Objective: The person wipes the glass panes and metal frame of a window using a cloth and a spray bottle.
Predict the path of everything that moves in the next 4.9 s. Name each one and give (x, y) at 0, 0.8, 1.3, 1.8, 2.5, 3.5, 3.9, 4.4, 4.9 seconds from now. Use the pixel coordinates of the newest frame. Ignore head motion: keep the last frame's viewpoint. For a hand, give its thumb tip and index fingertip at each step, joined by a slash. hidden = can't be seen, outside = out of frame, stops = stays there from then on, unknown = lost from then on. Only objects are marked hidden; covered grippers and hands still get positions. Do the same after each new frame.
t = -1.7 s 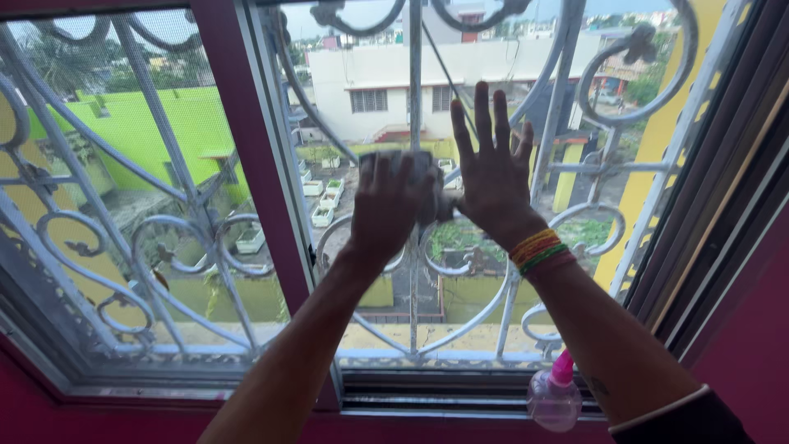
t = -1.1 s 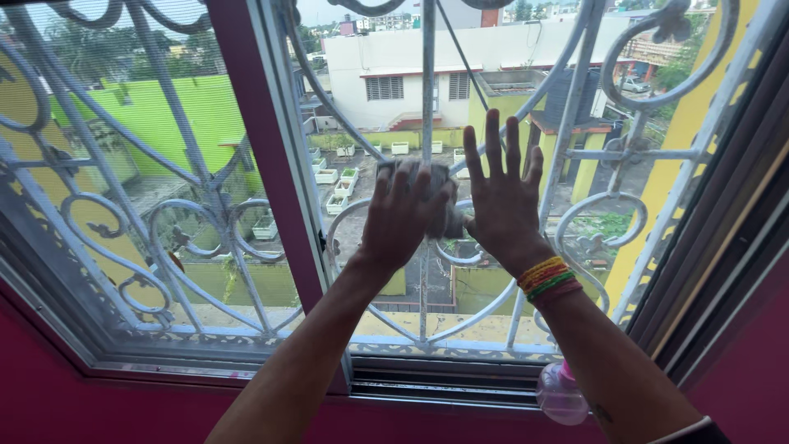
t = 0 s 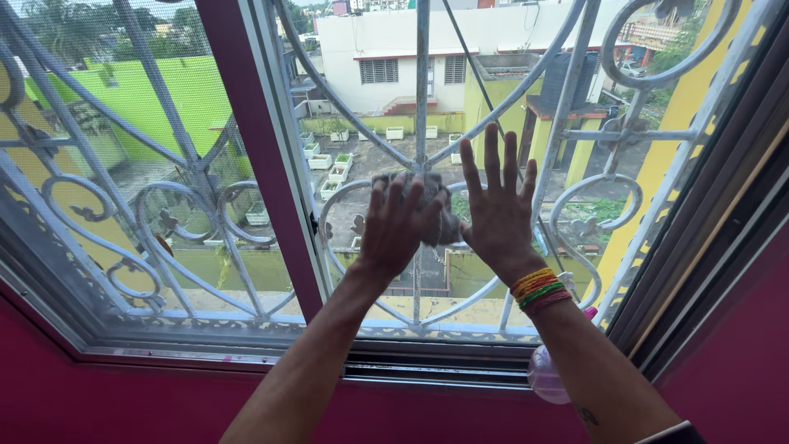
grey cloth: (417, 206) (420, 206) (413, 226) (414, 215) (423, 214) (415, 239) (419, 213) (420, 224) (421, 222)
left hand: (429, 212)/(442, 190) (436, 213)/(444, 194) (427, 225)/(438, 210) (433, 220)/(437, 202) (426, 216)/(440, 196) (421, 248)/(434, 232) (429, 226)/(436, 204) stops
right hand: (444, 213)/(465, 138) (437, 215)/(465, 142) (445, 227)/(466, 146) (440, 226)/(465, 147) (449, 232)/(467, 149) (448, 253)/(465, 173) (451, 258)/(463, 175) (462, 253)/(464, 174) (446, 250)/(465, 176)

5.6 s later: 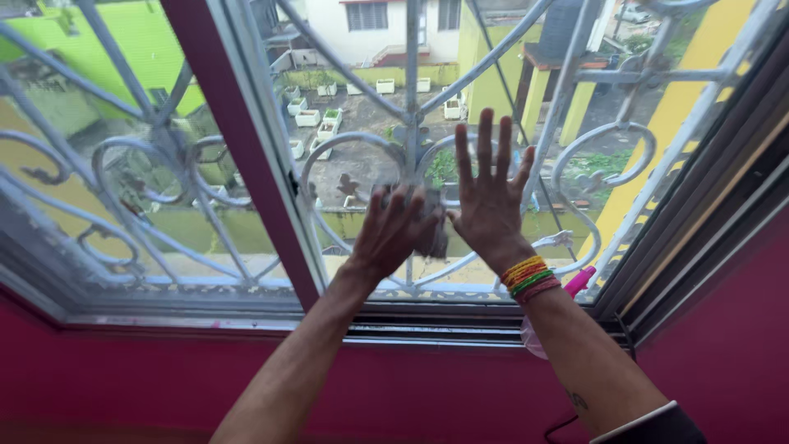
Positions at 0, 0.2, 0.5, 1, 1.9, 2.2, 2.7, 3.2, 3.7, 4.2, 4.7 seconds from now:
grey cloth: (414, 218) (412, 167) (410, 209) (407, 214) (411, 229) (411, 222) (413, 235) (403, 239) (403, 237) (405, 229) (405, 226)
left hand: (429, 224)/(436, 207) (423, 182)/(430, 158) (428, 219)/(435, 197) (422, 220)/(431, 201) (428, 235)/(436, 214) (429, 234)/(436, 213) (432, 243)/(437, 226) (416, 247)/(428, 230) (414, 242)/(424, 225) (414, 232)/(424, 217) (421, 235)/(425, 216)
right hand: (454, 197)/(460, 121) (458, 205)/(463, 126) (433, 195)/(461, 124) (427, 203)/(459, 134) (442, 223)/(453, 161) (445, 219)/(453, 162) (430, 223)/(454, 162) (435, 233)/(450, 164) (436, 249)/(450, 180) (442, 247)/(450, 181) (454, 242)/(449, 181)

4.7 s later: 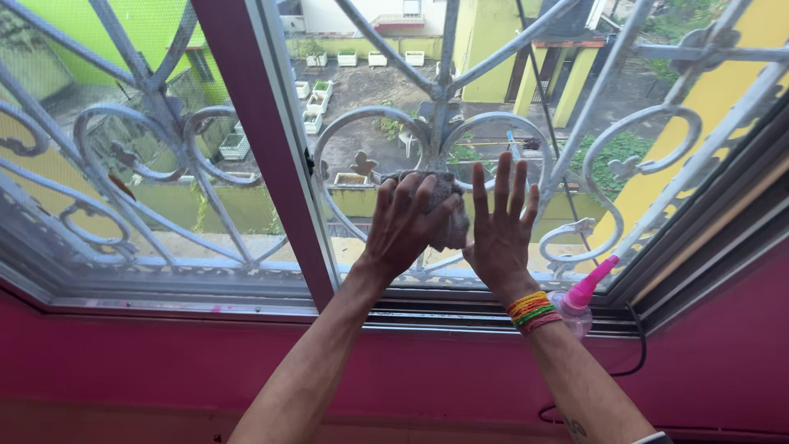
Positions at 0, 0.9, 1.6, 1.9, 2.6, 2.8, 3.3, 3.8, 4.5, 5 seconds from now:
grey cloth: (427, 210) (422, 224) (427, 233) (424, 221) (421, 236) (423, 237) (422, 239) (422, 231) (423, 239) (418, 254)
left hand: (442, 220)/(449, 200) (431, 234)/(441, 209) (437, 247)/(450, 223) (436, 234)/(441, 204) (425, 243)/(442, 222) (426, 243)/(443, 222) (432, 255)/(444, 227) (432, 246)/(442, 219) (437, 248)/(443, 224) (427, 268)/(438, 246)
right hand: (475, 227)/(478, 161) (459, 232)/(481, 166) (454, 225)/(482, 165) (457, 238)/(482, 170) (460, 241)/(481, 173) (461, 237)/(481, 171) (455, 228)/(479, 170) (457, 244)/(480, 183) stops

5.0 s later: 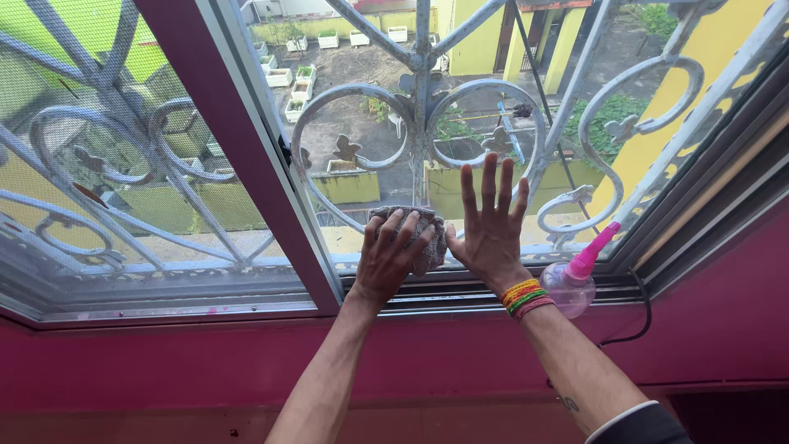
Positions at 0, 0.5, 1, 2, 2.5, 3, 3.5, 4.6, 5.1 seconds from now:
grey cloth: (411, 238) (409, 234) (414, 243) (416, 258) (417, 260) (417, 263) (418, 247) (419, 252) (419, 261)
left hand: (421, 252)/(430, 228) (424, 244)/(431, 218) (422, 251)/(435, 229) (421, 266)/(434, 248) (427, 266)/(440, 252) (429, 274)/(442, 257) (434, 255)/(441, 237) (427, 257)/(440, 241) (430, 276)/(436, 251)
right hand: (445, 226)/(468, 164) (445, 227)/(466, 164) (446, 229)/(467, 166) (448, 230)/(468, 171) (476, 225)/(464, 173) (474, 225)/(464, 173) (469, 228)/(462, 176) (464, 231)/(463, 179) (466, 233)/(460, 182)

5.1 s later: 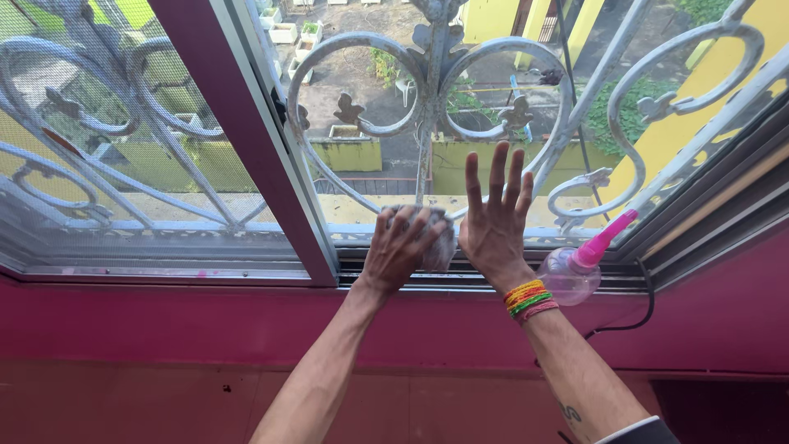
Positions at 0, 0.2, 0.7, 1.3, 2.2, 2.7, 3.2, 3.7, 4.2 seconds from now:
grey cloth: (420, 236) (418, 240) (420, 232) (426, 226) (419, 254) (416, 243) (415, 264) (416, 255) (410, 255)
left hand: (430, 252)/(440, 226) (431, 247)/(438, 228) (427, 240)/(442, 220) (437, 244)/(446, 217) (422, 255)/(437, 241) (415, 245)/(431, 229) (411, 264)/(430, 249) (416, 253)/(433, 240) (403, 249)/(405, 231)
right hand: (473, 210)/(473, 153) (469, 212)/(474, 153) (462, 212)/(474, 154) (468, 210)/(474, 154) (470, 213)/(474, 155) (469, 217)/(471, 158) (469, 220)/(471, 158) (460, 219)/(472, 157) (422, 277)/(416, 228)

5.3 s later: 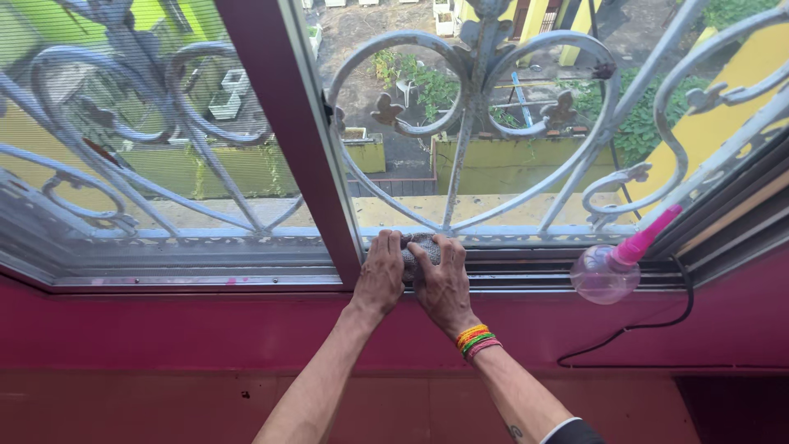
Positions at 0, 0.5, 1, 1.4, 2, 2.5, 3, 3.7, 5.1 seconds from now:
grey cloth: (418, 257) (413, 240) (414, 232) (425, 196) (423, 193) (424, 156) (430, 164) (434, 142) (425, 72)
left hand: (390, 265)/(397, 238) (399, 251)/(383, 225) (396, 239)/(382, 221) (397, 200)/(383, 156) (402, 195)/(385, 151) (391, 193)/(389, 163) (396, 196)/(391, 156) (390, 200)/(385, 153) (385, 147)/(388, 106)
right hand: (419, 269)/(412, 245) (414, 253)/(406, 233) (415, 244)/(403, 224) (424, 215)/(413, 184) (428, 212)/(410, 183) (440, 178)/(421, 148) (440, 183)/(420, 154) (445, 158)/(429, 126) (447, 91)/(422, 57)

